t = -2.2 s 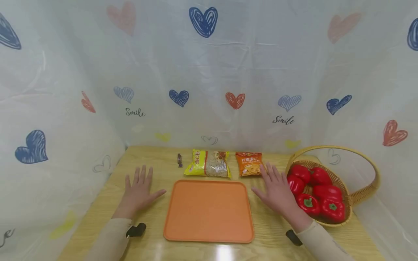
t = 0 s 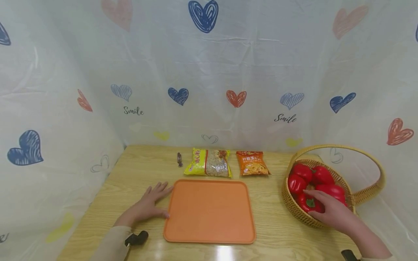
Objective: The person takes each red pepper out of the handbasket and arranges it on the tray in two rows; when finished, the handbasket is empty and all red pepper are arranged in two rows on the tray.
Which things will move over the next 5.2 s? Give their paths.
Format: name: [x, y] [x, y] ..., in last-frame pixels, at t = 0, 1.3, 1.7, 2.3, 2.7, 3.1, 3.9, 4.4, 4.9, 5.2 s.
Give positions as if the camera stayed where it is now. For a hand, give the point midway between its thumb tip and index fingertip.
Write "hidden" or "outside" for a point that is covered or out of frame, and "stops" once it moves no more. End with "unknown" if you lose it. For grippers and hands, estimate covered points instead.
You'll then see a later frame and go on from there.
red bell pepper: [309, 204] [310, 201] [308, 193] [298, 186] [283, 185] [265, 186] [234, 187] [219, 186] [205, 185] [200, 182]
right hand: [306, 207] [306, 204] [302, 194] [294, 187] [278, 186] [260, 187] [229, 189] [213, 188] [199, 186] [194, 184]

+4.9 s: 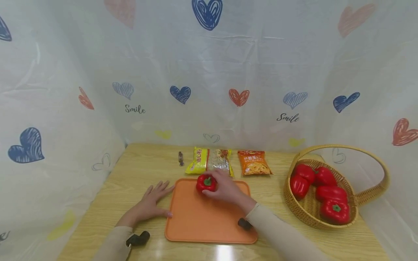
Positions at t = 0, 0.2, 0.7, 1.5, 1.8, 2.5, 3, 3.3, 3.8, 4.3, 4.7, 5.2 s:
red bell pepper: [206, 184] [202, 181] [192, 180] [187, 181] stops
right hand: [200, 185] [196, 183] [186, 182] [181, 181] [181, 181] [184, 181] [192, 179] [200, 180] [215, 180] [229, 184] [248, 183] [271, 181]

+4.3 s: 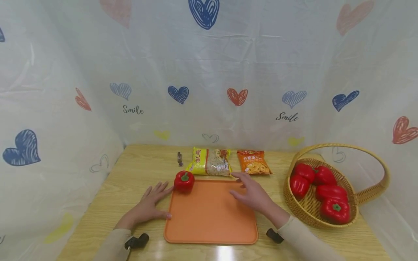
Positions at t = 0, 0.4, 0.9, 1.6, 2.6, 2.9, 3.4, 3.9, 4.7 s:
right hand: [229, 184] [248, 183] [271, 181] [296, 179] [297, 185] [298, 186] stops

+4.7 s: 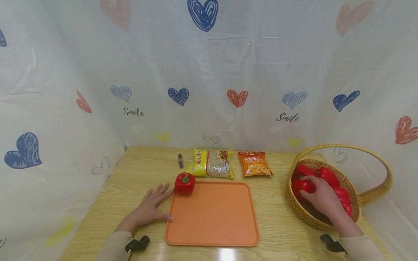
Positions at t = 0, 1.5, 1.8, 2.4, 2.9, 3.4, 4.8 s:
red bell pepper: [303, 188] [297, 180] [291, 180] [275, 182] [262, 182] [248, 183] [216, 182]
right hand: [302, 189] [297, 183] [292, 183] [275, 185] [262, 188] [248, 189] [215, 188]

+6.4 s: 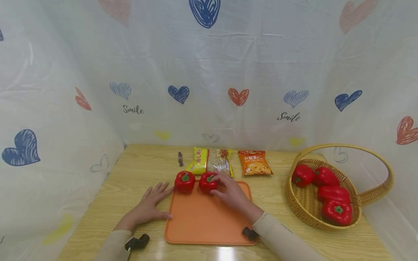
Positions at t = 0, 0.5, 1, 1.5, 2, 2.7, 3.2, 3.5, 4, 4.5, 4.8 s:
right hand: [208, 189] [210, 189] [217, 188] [230, 189] [246, 189] [275, 187] [303, 190] [316, 193] [324, 203] [324, 209] [325, 210]

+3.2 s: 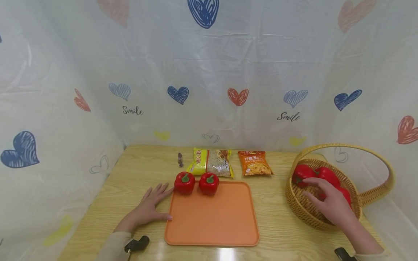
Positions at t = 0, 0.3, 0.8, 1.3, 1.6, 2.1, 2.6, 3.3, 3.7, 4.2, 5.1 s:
red bell pepper: [337, 212] [337, 212] [337, 212] [335, 211] [336, 211] [336, 211] [335, 210] [330, 204] [325, 200] [317, 194] [294, 187]
right hand: [304, 190] [316, 193] [325, 204] [325, 209] [326, 210] [326, 210] [326, 208] [321, 202] [317, 197] [309, 190] [287, 184]

